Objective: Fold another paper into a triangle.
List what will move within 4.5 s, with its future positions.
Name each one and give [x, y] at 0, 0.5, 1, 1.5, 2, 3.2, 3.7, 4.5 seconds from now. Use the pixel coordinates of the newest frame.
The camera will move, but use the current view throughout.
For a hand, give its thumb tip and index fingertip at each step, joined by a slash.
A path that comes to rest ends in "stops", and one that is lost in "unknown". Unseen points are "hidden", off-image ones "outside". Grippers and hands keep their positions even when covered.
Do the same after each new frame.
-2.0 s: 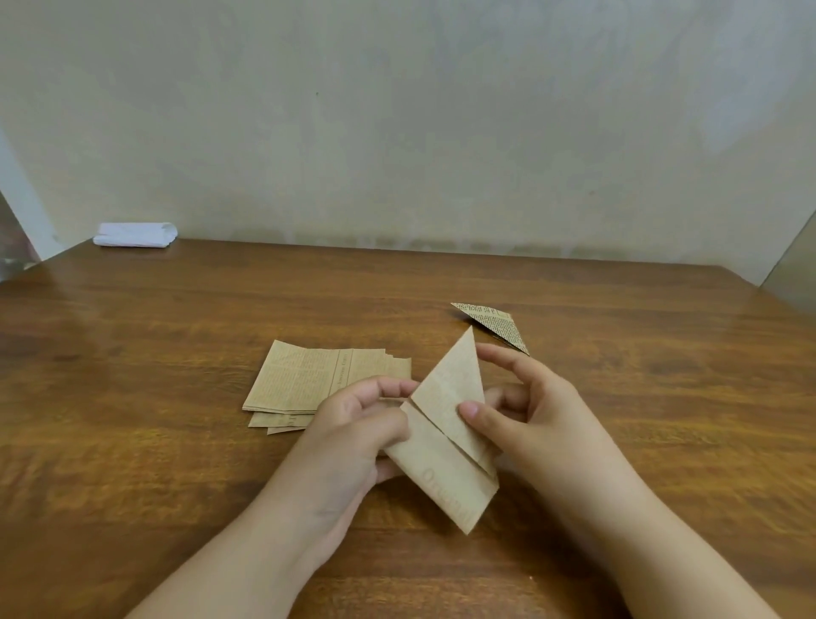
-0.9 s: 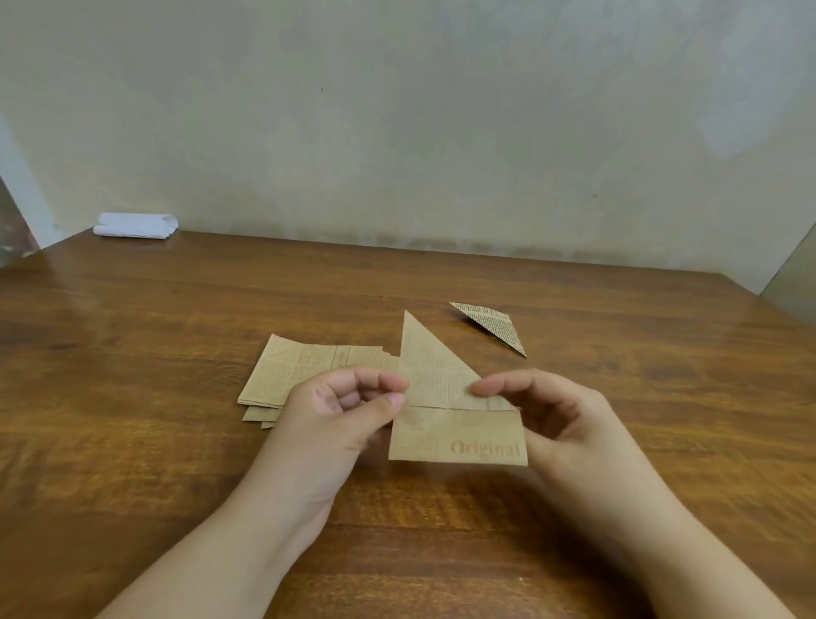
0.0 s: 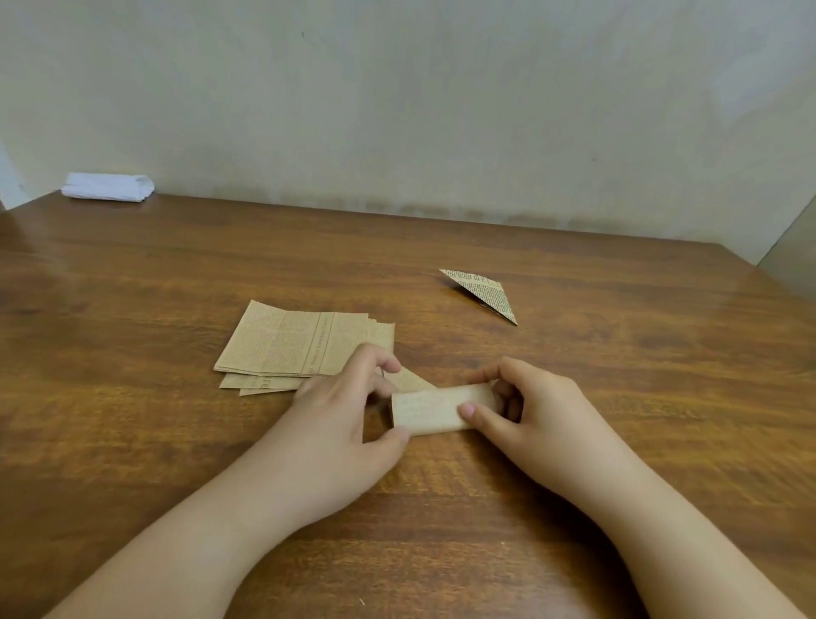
brown printed paper marked 'Original': [433, 406] [427, 407] [424, 406] [423, 407] [424, 407] [428, 406] [435, 406] [428, 341]
left hand: [416, 412]/[409, 360] [409, 399]/[412, 388] [409, 397]/[420, 362] [409, 398]/[430, 377] [410, 403]/[428, 380] [416, 401]/[419, 357] [412, 405]/[415, 359] [443, 395]/[411, 255]
right hand: [459, 401]/[461, 383] [455, 401]/[465, 381] [446, 383]/[462, 388] [442, 398]/[449, 391] [443, 414]/[460, 430] [443, 415]/[469, 431] [491, 402]/[480, 377] [474, 385]/[465, 379]

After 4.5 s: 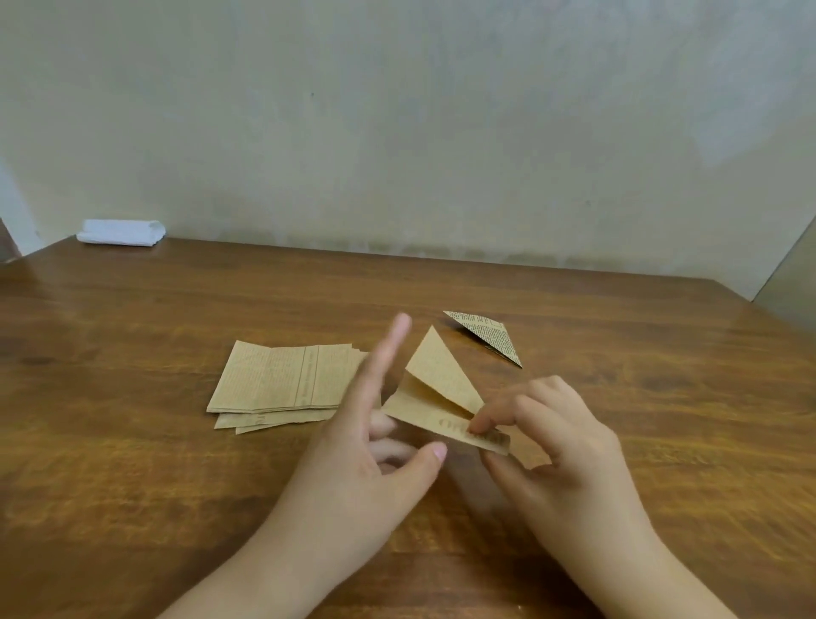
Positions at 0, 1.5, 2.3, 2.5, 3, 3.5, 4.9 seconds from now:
brown printed paper marked 'Original': [437, 393] [420, 394] [396, 407] [397, 410] [391, 407] [398, 414] [387, 418]
left hand: [453, 448]/[422, 313] [453, 430]/[353, 318] [446, 444]/[432, 402] [442, 434]/[441, 392] [438, 435]/[431, 386] [432, 429]/[435, 399] [435, 441]/[425, 398]
right hand: [483, 438]/[475, 430] [452, 449]/[462, 452] [445, 439]/[466, 394] [445, 424]/[451, 445] [467, 416]/[461, 460] [450, 444]/[456, 470] [456, 423]/[450, 464]

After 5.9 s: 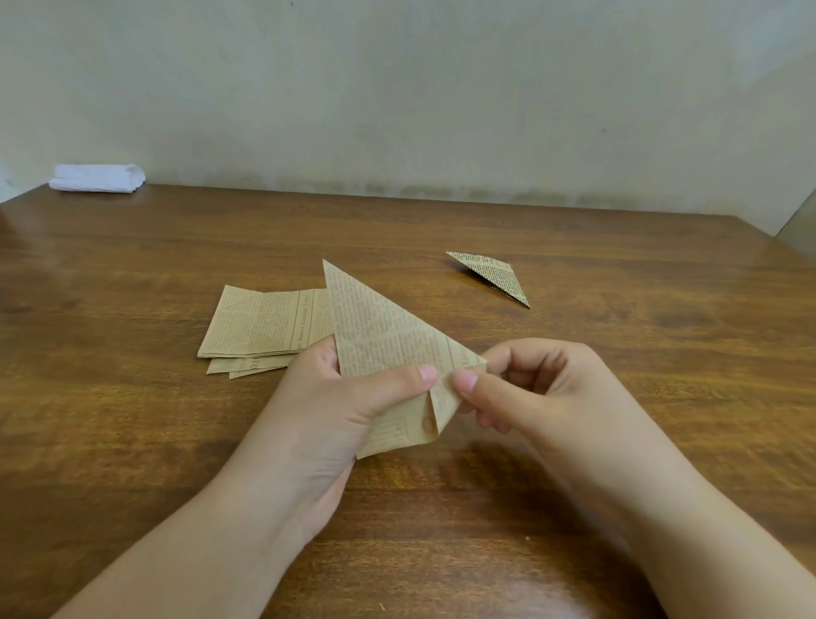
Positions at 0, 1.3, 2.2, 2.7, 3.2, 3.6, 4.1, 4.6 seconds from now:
brown printed paper marked 'Original': [391, 361] [391, 360] [389, 364] [388, 366] [397, 362] [409, 391] [432, 387] [436, 398]
left hand: [444, 381]/[434, 342] [440, 384]/[431, 344] [452, 393]/[434, 350] [445, 392]/[432, 349] [437, 387]/[424, 342] [444, 435]/[420, 360] [474, 420]/[462, 433] [461, 417]/[446, 438]
right hand: [455, 377]/[461, 411] [448, 386]/[453, 416] [445, 388]/[455, 418] [448, 397]/[459, 413] [460, 394]/[463, 414] [441, 427]/[482, 472] [449, 430]/[484, 465] [462, 448]/[469, 444]

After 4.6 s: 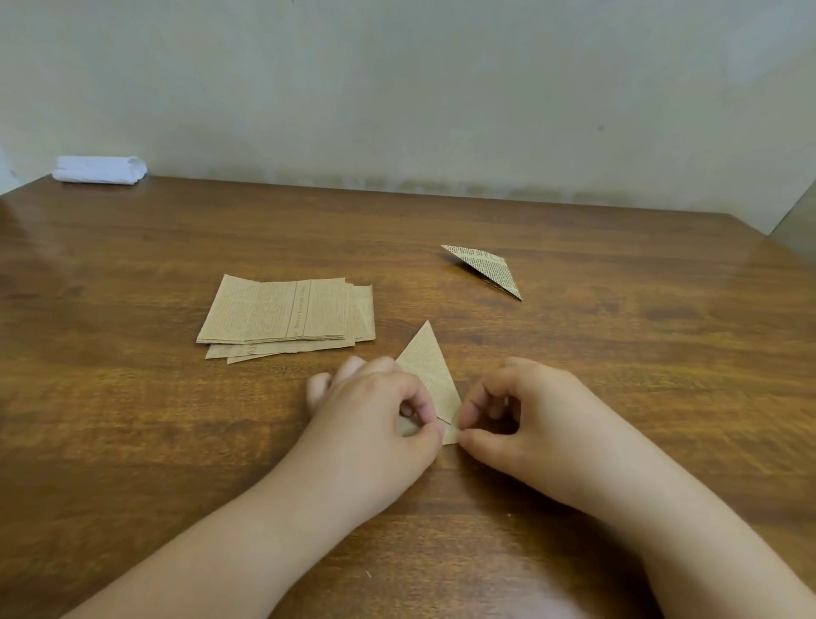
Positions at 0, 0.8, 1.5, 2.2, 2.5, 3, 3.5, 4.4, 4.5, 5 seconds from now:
brown printed paper marked 'Original': [426, 383] [423, 393] [425, 397] [421, 397] [413, 399] [413, 389] [413, 387] [414, 381] stops
left hand: [450, 402]/[434, 421] [424, 415]/[411, 429] [423, 418]/[411, 431] [407, 417]/[409, 417] [349, 398]/[422, 388] [391, 422]/[431, 387] [410, 421]/[419, 393] [410, 422]/[427, 379] [409, 418]/[428, 374] [408, 384]/[406, 391]
right hand: [449, 431]/[456, 427] [442, 425]/[455, 432] [460, 432]/[470, 439] [448, 463]/[446, 435] [447, 439]/[448, 441] [443, 426]/[443, 415] [429, 443]/[424, 393] [421, 408]/[426, 385] [422, 402]/[426, 381] [453, 400]/[448, 397]

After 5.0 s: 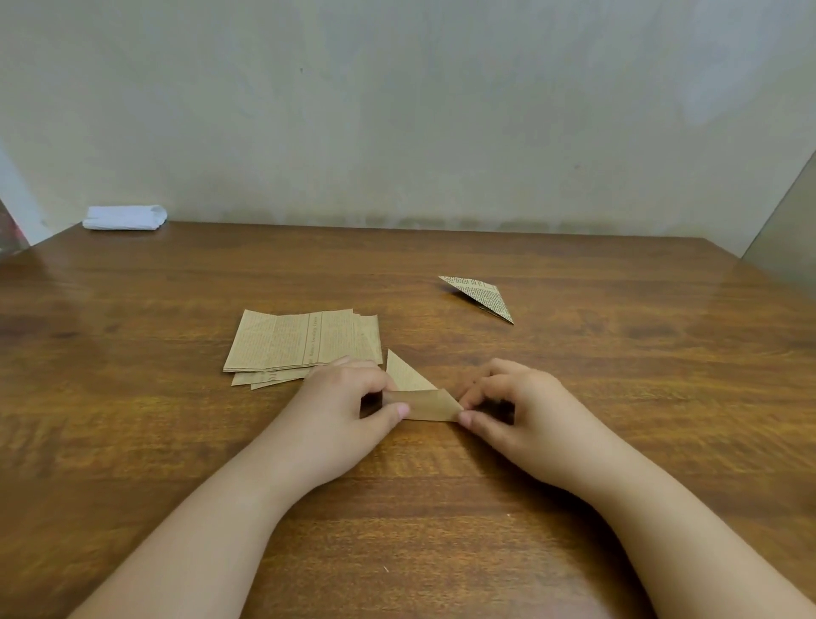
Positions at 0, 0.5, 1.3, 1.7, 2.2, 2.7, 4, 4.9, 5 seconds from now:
brown printed paper marked 'Original': [416, 396] [419, 401] [421, 407] [423, 407] [420, 408] [423, 408] [431, 415] stops
left hand: [413, 402]/[411, 409] [416, 398]/[402, 384] [416, 405]/[414, 412] [420, 413]/[412, 416] [404, 413]/[414, 414] [406, 415]/[413, 415] [434, 415]/[429, 428] [390, 428]/[393, 420] [388, 427]/[396, 411]
right hand: [454, 415]/[449, 413] [450, 403]/[483, 415] [463, 411]/[488, 433] [462, 410]/[467, 410] [459, 420]/[481, 439] [490, 422]/[503, 438] [445, 430]/[450, 432] [484, 434]/[498, 445] [484, 435]/[498, 444]

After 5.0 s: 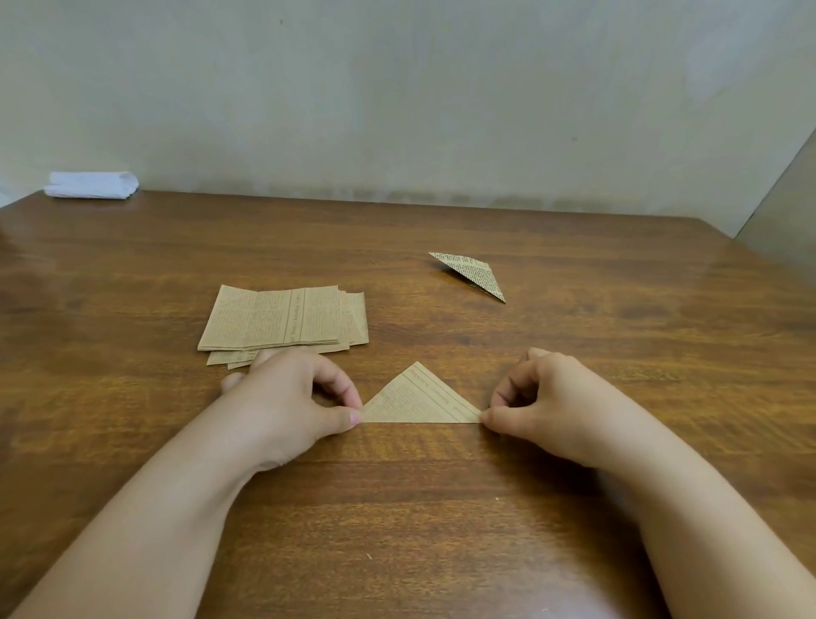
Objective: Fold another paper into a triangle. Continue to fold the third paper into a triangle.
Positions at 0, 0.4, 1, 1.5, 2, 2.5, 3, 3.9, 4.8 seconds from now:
brown printed paper marked 'Original': [420, 400] [419, 401] [487, 259] [467, 266] stops
brown printed paper sheet with ruled lines: [273, 316] [273, 316] [273, 316] [273, 316] [274, 312] [277, 321] [336, 324] [383, 342] [376, 345]
left hand: [374, 409]/[381, 392] [368, 408]/[359, 399] [339, 310]/[335, 309] [279, 308]/[279, 292] [300, 341]/[291, 309] [306, 350]/[306, 310] [321, 309]/[311, 284] [370, 353]/[377, 348] [389, 381]/[381, 381]
right hand: [474, 417]/[487, 426] [473, 388]/[491, 397] [510, 289]/[522, 286] [489, 273]/[475, 275] [317, 298]/[331, 277] [313, 313]/[332, 295] [397, 292]/[400, 304] [448, 378]/[421, 372] [443, 383]/[457, 402]

